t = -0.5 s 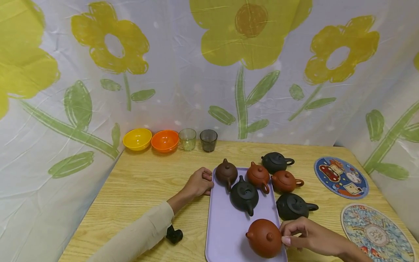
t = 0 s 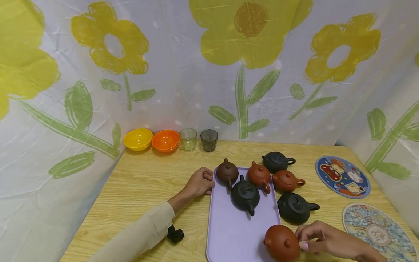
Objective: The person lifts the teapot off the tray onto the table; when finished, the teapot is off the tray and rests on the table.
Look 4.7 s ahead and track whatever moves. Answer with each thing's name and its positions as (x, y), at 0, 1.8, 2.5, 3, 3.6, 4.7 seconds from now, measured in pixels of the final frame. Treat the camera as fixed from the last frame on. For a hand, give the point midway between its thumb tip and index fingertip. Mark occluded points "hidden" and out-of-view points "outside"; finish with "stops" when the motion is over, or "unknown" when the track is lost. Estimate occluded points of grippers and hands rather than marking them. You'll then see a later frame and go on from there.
large round red clay teapot: (282, 243) hidden (300, 239) stops

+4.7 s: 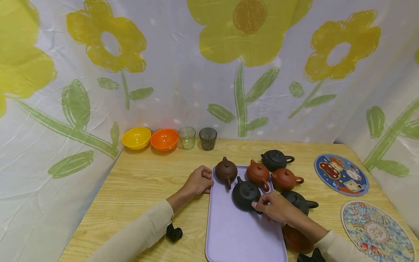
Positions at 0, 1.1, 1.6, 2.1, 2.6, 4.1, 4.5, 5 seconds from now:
black clay teapot: (246, 196) (247, 199) (253, 196) (273, 191) (290, 181) (310, 170) (307, 171) (305, 171)
right hand: (249, 207) (254, 204) (262, 200) (285, 191) (304, 182) (317, 170) (313, 170) (311, 172)

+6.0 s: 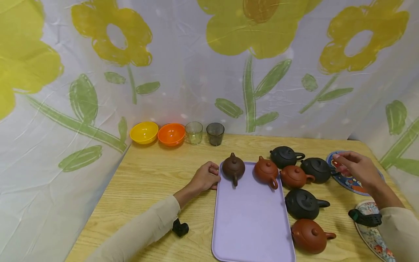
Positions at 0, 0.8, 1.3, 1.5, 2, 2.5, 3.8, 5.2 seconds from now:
dark brown clay teapot: (233, 168) (233, 168) (233, 168) (233, 168) (233, 167) (232, 168) (233, 171) (261, 184)
right hand: (326, 157) (273, 160) (245, 173) (239, 176) (232, 179) (233, 179) (235, 177) (272, 191)

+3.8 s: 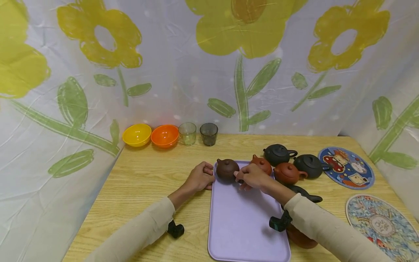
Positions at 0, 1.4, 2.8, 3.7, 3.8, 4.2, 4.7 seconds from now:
dark brown clay teapot: (227, 170) (255, 182) (308, 189) (325, 182) (325, 182) (326, 186) (322, 187)
right hand: (230, 176) (266, 188) (319, 192) (332, 186) (332, 186) (333, 191) (330, 192)

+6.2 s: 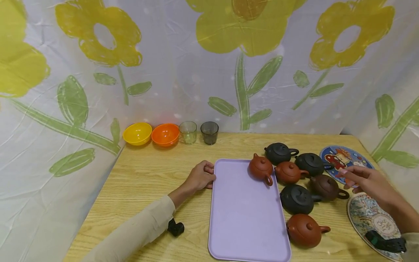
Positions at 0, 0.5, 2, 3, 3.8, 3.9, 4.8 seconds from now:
small red clay teapot: (261, 167) (261, 167) (258, 168) (252, 170) stops
right hand: (330, 173) (293, 168) (258, 165) (255, 173) (255, 178) stops

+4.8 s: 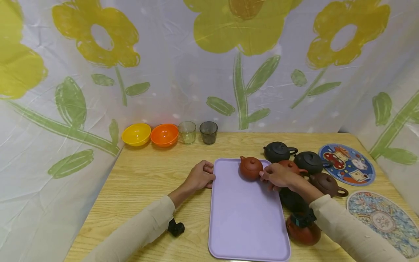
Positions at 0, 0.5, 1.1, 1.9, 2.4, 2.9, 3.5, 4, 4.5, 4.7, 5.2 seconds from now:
small red clay teapot: (251, 168) (251, 168) (257, 165) (281, 168) (297, 172) (319, 188) (341, 210) (340, 215) (333, 213) stops
right hand: (254, 177) (254, 173) (263, 171) (288, 173) (307, 177) (331, 192) (355, 213) (352, 218) (346, 216) stops

